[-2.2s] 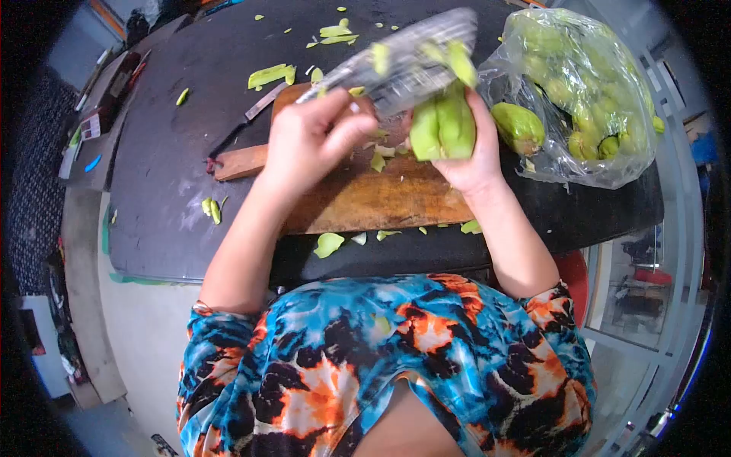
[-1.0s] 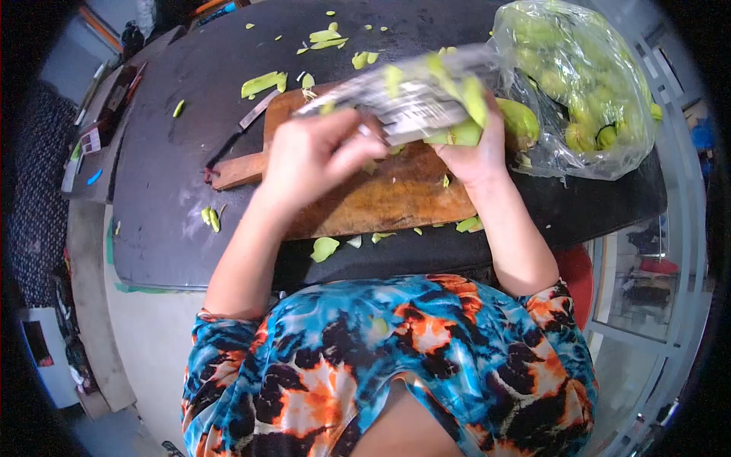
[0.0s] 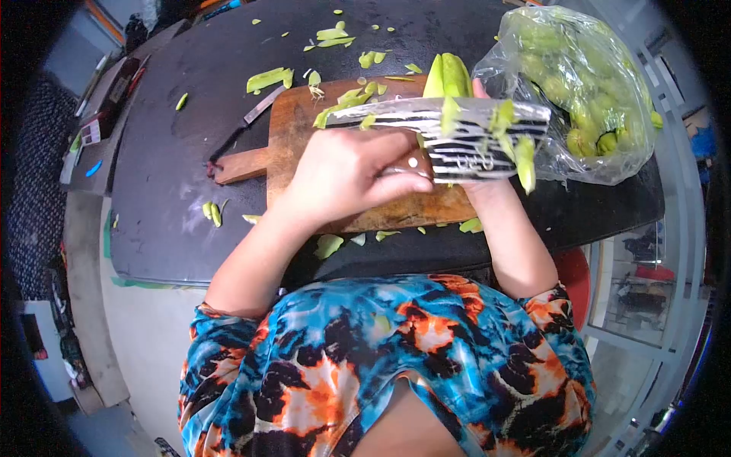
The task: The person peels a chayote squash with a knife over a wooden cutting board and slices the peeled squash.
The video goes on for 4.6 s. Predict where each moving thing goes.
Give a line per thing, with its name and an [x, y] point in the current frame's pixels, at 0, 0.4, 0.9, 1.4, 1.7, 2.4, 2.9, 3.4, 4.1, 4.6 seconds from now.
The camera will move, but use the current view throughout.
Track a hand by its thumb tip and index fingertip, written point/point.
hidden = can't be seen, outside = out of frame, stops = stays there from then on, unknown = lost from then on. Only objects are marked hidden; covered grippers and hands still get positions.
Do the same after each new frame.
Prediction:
cleaver with striped blade and wooden handle: [440, 137] [358, 71] [426, 120] [339, 58] [352, 92] [345, 109] [345, 109] [345, 109] [313, 81] [301, 90]
peeled pale green chayote: [449, 82] [452, 107] [448, 77] [449, 113] [448, 114] [468, 84] [478, 84] stops
piece of green chayote peel: [329, 246] [329, 246] [329, 246] [329, 246] [329, 246] [329, 246] [334, 252] [238, 142] [240, 148] [242, 153]
left hand: [425, 193]/[394, 166] [353, 107]/[336, 102] [414, 171]/[375, 153] [330, 85]/[333, 90] [351, 115]/[336, 104] [322, 282]/[329, 265] [326, 259]/[317, 254] [239, 146]/[224, 124] [275, 103]/[270, 89] [362, 116]/[366, 92]
right hand: [485, 80]/[441, 77] [484, 84]/[434, 80] [491, 97]/[446, 82] [479, 85]/[424, 87] [482, 84]/[422, 84] [496, 82]/[462, 65] [507, 78]/[467, 65] [508, 77]/[468, 67] [505, 76]/[468, 68] [501, 81]/[462, 65]

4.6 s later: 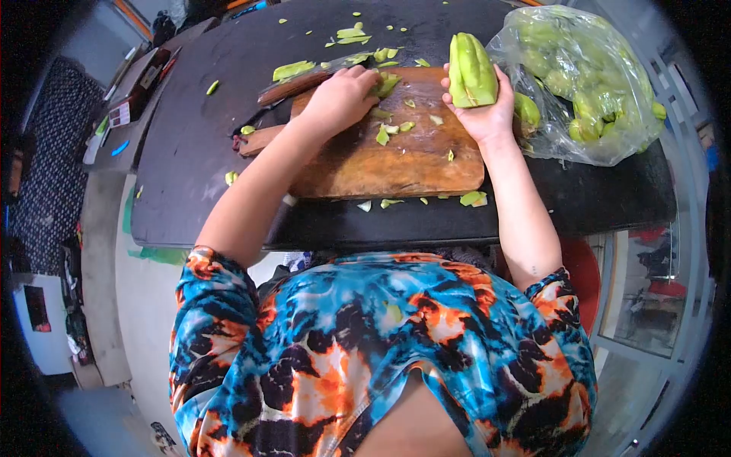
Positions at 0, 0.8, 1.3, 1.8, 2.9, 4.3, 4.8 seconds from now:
cleaver with striped blade and wooden handle: [320, 75] [307, 34] [445, 110] [443, 119] [436, 109] [434, 98] [333, 41]
peeled pale green chayote: [472, 72] [475, 71] [464, 68] [449, 71] [454, 63] [455, 60] [457, 76]
left hand: [372, 99]/[377, 78] [305, 56]/[294, 60] [433, 154]/[420, 133] [426, 165]/[425, 138] [421, 158]/[414, 130] [419, 151]/[409, 121] [337, 63]/[326, 65]
right hand: [496, 67]/[459, 54] [500, 63]/[461, 53] [495, 66]/[452, 61] [477, 67]/[432, 63] [488, 62]/[445, 57] [491, 67]/[446, 60] [490, 61]/[435, 60]

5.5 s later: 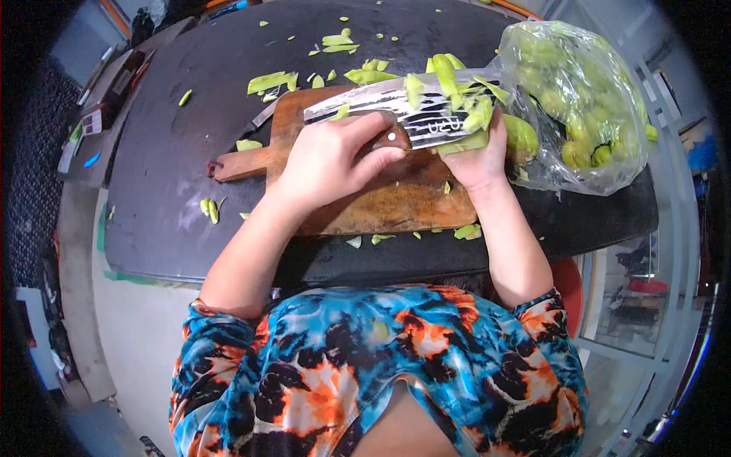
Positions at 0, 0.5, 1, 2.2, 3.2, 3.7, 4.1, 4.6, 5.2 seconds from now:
cleaver with striped blade and wooden handle: [405, 111] [317, 56] [425, 124] [448, 154] [461, 171] [387, 78] [452, 164] [357, 64] [438, 153]
peeled pale green chayote: [455, 80] [485, 96] [449, 78] [462, 94] [462, 105] [481, 110] [466, 98] [497, 106] [461, 94]
left hand: [395, 155]/[386, 133] [324, 82]/[314, 80] [406, 176]/[399, 150] [427, 203]/[418, 173] [435, 224]/[428, 186] [375, 128]/[357, 115] [422, 217]/[419, 179] [353, 106]/[339, 97] [419, 207]/[402, 173]
right hand: [489, 96]/[451, 79] [520, 88]/[466, 74] [482, 97]/[444, 81] [499, 90]/[446, 92] [494, 96]/[445, 98] [515, 94]/[465, 80] [502, 90]/[448, 92] [532, 90]/[475, 77] [493, 96]/[447, 87]

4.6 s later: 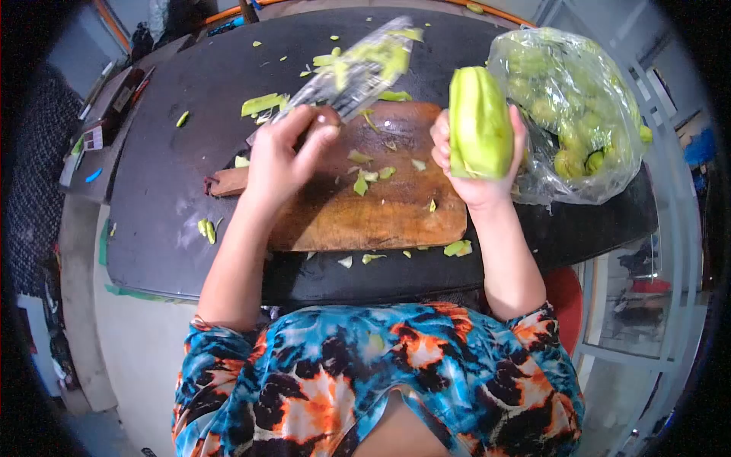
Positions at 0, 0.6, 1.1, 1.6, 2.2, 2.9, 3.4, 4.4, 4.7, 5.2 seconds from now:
cleaver with striped blade and wooden handle: [340, 89] [421, 174] [417, 161] [349, 100] [436, 185] [379, 125] [429, 173] [396, 129] [434, 185] [362, 108]
peeled pale green chayote: [480, 123] [443, 113] [450, 102] [463, 133] [446, 116] [465, 135] [441, 110] [465, 127] [448, 120] [457, 132]
left hand: [337, 131]/[324, 122] [403, 228]/[386, 196] [404, 217]/[382, 188] [348, 141]/[331, 134] [418, 246]/[409, 204] [374, 167]/[353, 154] [415, 230]/[396, 196] [382, 181]/[364, 161] [417, 242]/[404, 204] [365, 149]/[343, 144]
right hand: [515, 104]/[456, 95] [476, 112]/[429, 107] [490, 107]/[441, 96] [499, 117]/[443, 108] [478, 107]/[428, 111] [502, 112]/[455, 103] [483, 109]/[430, 106] [490, 110]/[451, 96] [483, 107]/[430, 114] [492, 113]/[441, 110]

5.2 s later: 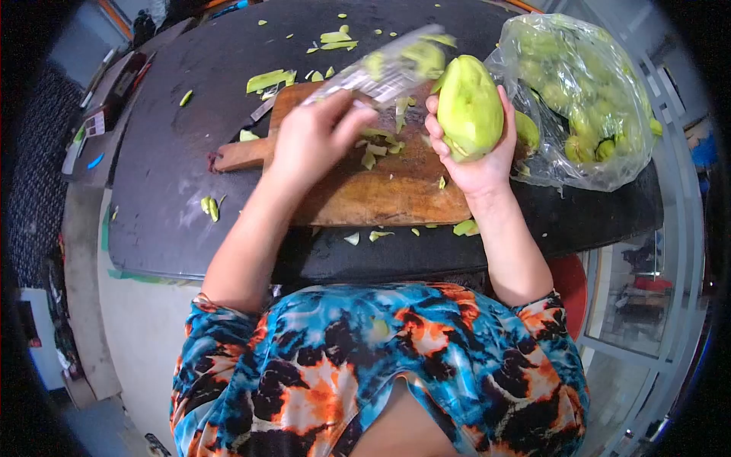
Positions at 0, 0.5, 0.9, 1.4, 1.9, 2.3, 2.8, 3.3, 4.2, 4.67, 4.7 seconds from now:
cleaver with striped blade and wooden handle: [371, 80] [455, 164] [421, 117] [455, 166] [346, 64] [442, 150] [441, 159] [408, 122] [412, 110] [350, 46] [353, 46]
peeled pale green chayote: [469, 107] [469, 98] [480, 99] [475, 96] [477, 105] [464, 86] [466, 88] [464, 80] [426, 129] [461, 99] [461, 97]
left hand: [374, 122]/[351, 117] [434, 224]/[424, 182] [407, 163]/[385, 145] [431, 227]/[418, 183] [350, 102]/[330, 101] [424, 205]/[404, 178] [420, 215]/[396, 188] [394, 167]/[371, 147] [396, 149]/[371, 134] [341, 78]/[331, 87] [347, 76]/[336, 86]
right hand: [505, 89]/[453, 84] [503, 94]/[453, 93] [510, 93]/[466, 74] [504, 88]/[454, 85] [505, 86]/[454, 84] [498, 89]/[457, 76] [495, 84]/[452, 78] [500, 90]/[467, 71] [447, 102]/[420, 92] [492, 80]/[441, 79] [493, 77]/[441, 76]

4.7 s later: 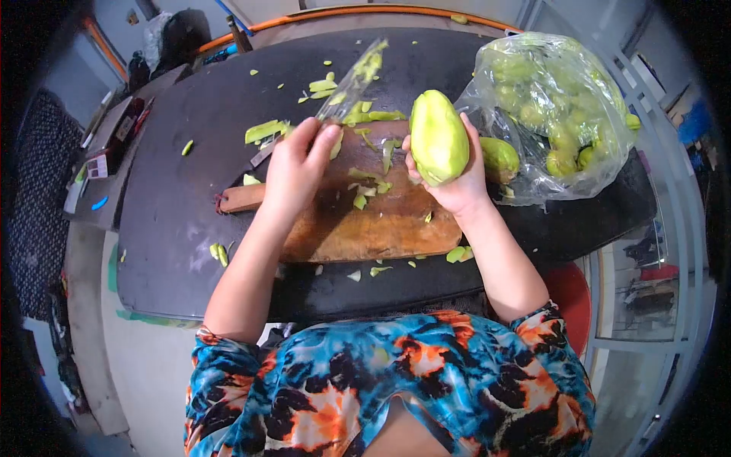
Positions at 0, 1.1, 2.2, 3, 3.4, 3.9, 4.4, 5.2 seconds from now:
cleaver with striped blade and wooden handle: [339, 101] [342, 159] [317, 180] [322, 222] [322, 224] [320, 226] [332, 185] [408, 101]
peeled pale green chayote: [439, 137] [285, 133] hidden [306, 158] [307, 159] [309, 161] [290, 147] [295, 157]
left hand: [336, 130]/[328, 139] [254, 128]/[294, 115] [278, 149]/[321, 142] [267, 145]/[312, 137] [269, 145]/[311, 138] [269, 146]/[315, 140] [256, 146]/[308, 137] [254, 144]/[298, 135]
right hand: [466, 114]/[419, 120] [323, 193]/[348, 171] [359, 228]/[365, 191] [345, 256]/[370, 221] [349, 265]/[368, 220] [345, 262]/[373, 227] [352, 239]/[387, 203] [400, 131]/[417, 132]

